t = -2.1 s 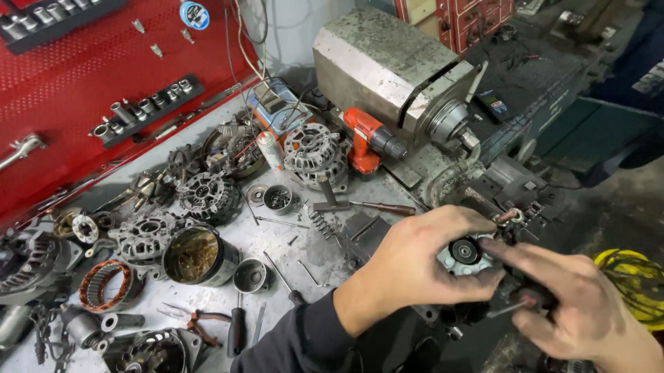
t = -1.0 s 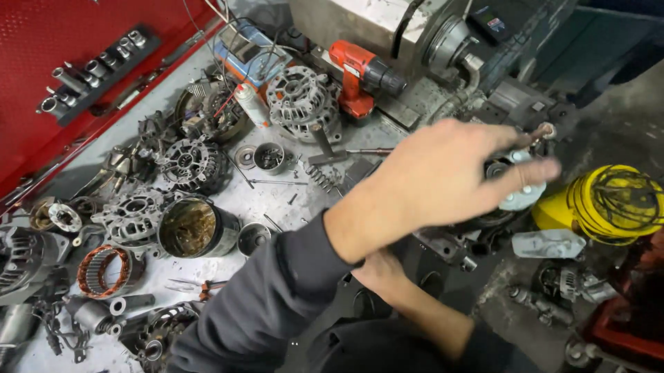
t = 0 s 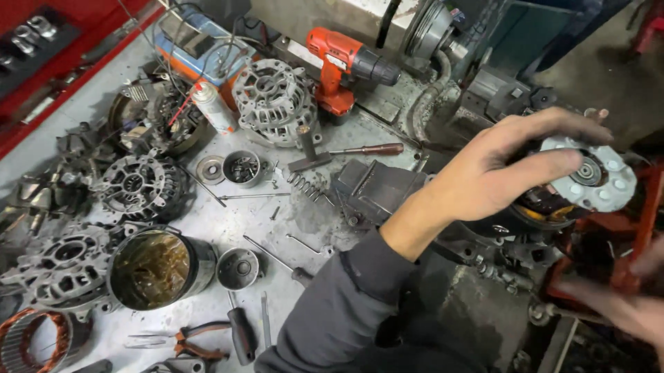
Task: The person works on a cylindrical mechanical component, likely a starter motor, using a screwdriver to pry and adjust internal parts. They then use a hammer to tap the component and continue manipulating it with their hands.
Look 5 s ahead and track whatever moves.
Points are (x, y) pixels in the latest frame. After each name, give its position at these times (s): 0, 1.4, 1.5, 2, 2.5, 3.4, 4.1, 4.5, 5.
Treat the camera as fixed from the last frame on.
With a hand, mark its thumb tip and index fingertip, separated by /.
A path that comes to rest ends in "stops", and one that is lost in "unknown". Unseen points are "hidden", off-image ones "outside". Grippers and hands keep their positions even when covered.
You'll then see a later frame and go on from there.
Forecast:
small dark-handled screwdriver: hidden (609, 230) (640, 219) (581, 227) (663, 172) (555, 131) (597, 169) (586, 177) (591, 175)
starter motor with silver end plate: (576, 181) (575, 163) (575, 163) (581, 166) (640, 146) (610, 157) (534, 161) (517, 161) (559, 142)
left hand: (573, 163)/(594, 152) (555, 185)/(569, 113) (558, 178)/(560, 89) (590, 197)/(583, 129) (607, 190)/(591, 124) (587, 187)/(562, 125) (523, 217)/(484, 135) (521, 204)/(467, 143) (570, 189)/(508, 119)
right hand: (549, 280)/(573, 233) (553, 217)/(598, 181) (578, 203)/(608, 178) (551, 217)/(569, 173) (597, 183)/(620, 153) (564, 152)/(535, 125) (570, 184)/(567, 168) (563, 191)/(559, 177) (561, 183)/(569, 163)

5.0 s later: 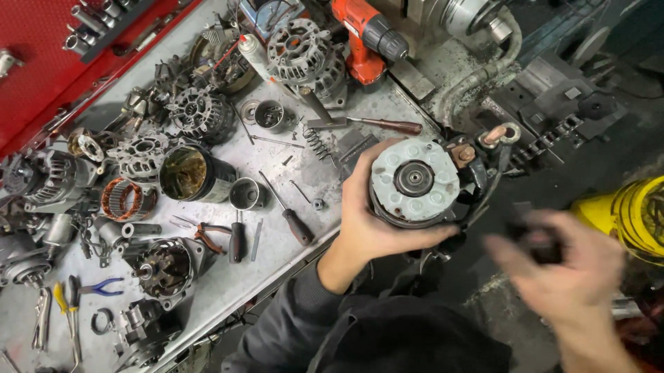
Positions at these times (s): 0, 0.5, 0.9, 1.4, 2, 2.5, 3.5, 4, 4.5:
small dark-handled screwdriver: (535, 236) (520, 217) (529, 202) (491, 211) (527, 218) hidden hidden hidden hidden
starter motor with silver end plate: (414, 186) (416, 194) (415, 195) (416, 181) (412, 186) (440, 199) (358, 210) (406, 199) (419, 211)
left hand: (448, 237)/(407, 148) (456, 229)/(395, 157) (439, 239)/(399, 152) (445, 223)/(401, 140) (435, 235)/(393, 149) (391, 234)/(385, 191) (396, 244)/(387, 175) (434, 236)/(442, 166) (436, 253)/(457, 186)
right hand: (497, 233)/(519, 214) (491, 213)/(509, 214) (488, 209)/(499, 198) (469, 210)/(478, 207) (489, 221)/(488, 208) (632, 303)/(643, 289) unknown

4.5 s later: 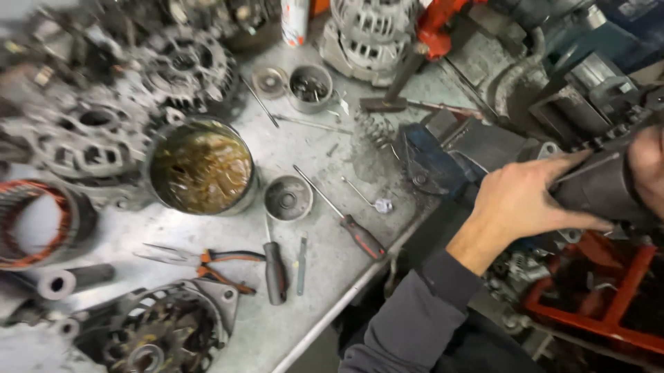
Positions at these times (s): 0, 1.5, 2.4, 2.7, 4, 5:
small dark-handled screwdriver: hidden (478, 295) (510, 296) (516, 267) (373, 180) (350, 178)
starter motor with silver end plate: (612, 181) outside (632, 149) (619, 151) (623, 158) (623, 158)
left hand: (596, 231)/(583, 158) outside (600, 212)/(613, 131) (569, 206)/(583, 134) (393, 293)/(379, 288) (324, 273)/(292, 269)

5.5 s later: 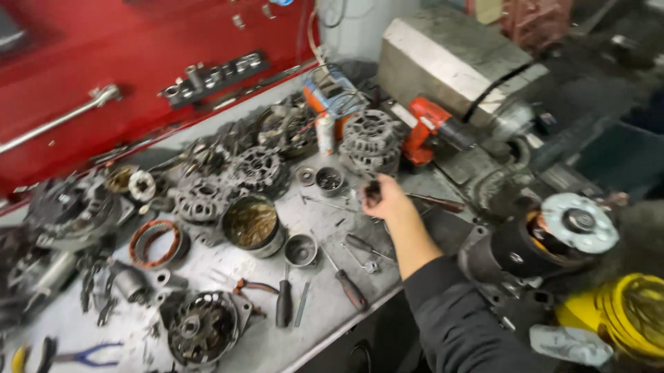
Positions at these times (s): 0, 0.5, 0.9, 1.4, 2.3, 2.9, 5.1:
steel cross-peen hammer: (372, 193) (432, 353) outside outside outside outside hidden
starter motor with silver end plate: (545, 238) (545, 238) (558, 232) (558, 236) (559, 237) (557, 240) (591, 237)
left hand: (331, 356)/(322, 343) (395, 300)/(385, 281) (585, 282)/(566, 191) (578, 279)/(568, 202) (578, 281)/(565, 203) (579, 283)/(563, 205) (493, 252)/(501, 233)
right hand: (374, 178)/(368, 183) outside/(473, 370) (662, 368)/outside (661, 340)/outside (662, 340)/outside outside unknown

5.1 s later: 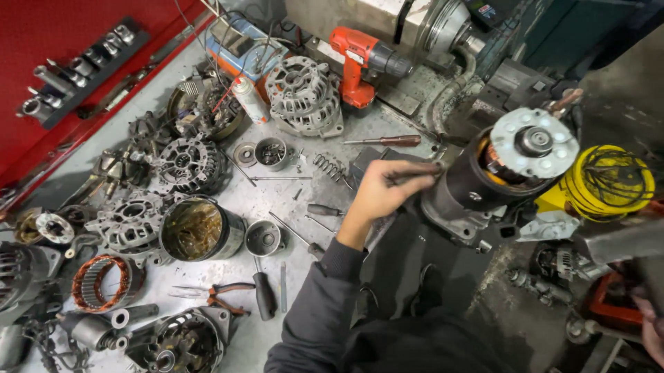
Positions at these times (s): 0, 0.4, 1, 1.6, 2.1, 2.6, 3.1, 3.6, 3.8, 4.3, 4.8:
steel cross-peen hammer: hidden (654, 225) outside (621, 211) (617, 223) (575, 309) (512, 334) (395, 288) (361, 283) (334, 244) (305, 202)
starter motor with silver end plate: (508, 164) (508, 164) (518, 160) (520, 160) (514, 163) (502, 179) stops
left hand: (434, 195)/(437, 172) (525, 208)/(499, 117) (530, 207)/(498, 124) (534, 203)/(493, 130) (515, 211)/(490, 132) (458, 219)/(450, 146) (416, 175)/(419, 165) (345, 310)/(346, 306) (340, 337)/(338, 332) (330, 334)/(328, 331) (358, 357)/(355, 353)

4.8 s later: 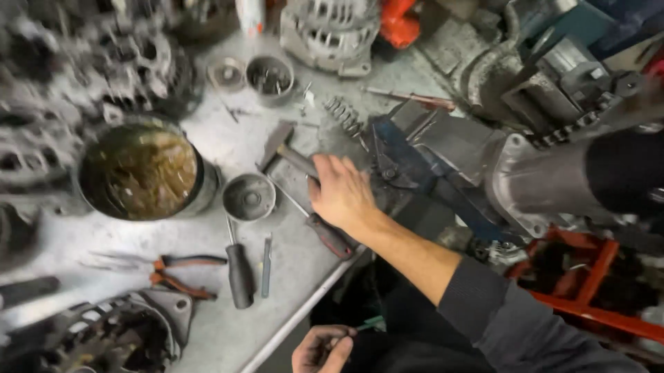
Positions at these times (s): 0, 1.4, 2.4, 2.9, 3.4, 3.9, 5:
steel cross-peen hammer: (293, 156) (268, 167) stops
starter motor with silver end plate: (602, 176) (549, 131) (658, 118) (578, 137) (588, 142) (586, 129) (556, 135)
left hand: (345, 340)/(342, 336) outside/(652, 76) outside outside/(646, 90) (661, 198)/(636, 99) (659, 192)/(621, 89) (618, 211)/(555, 113)
right hand: (311, 183)/(316, 160) (569, 241)/(561, 229) outside outside outside outside outside

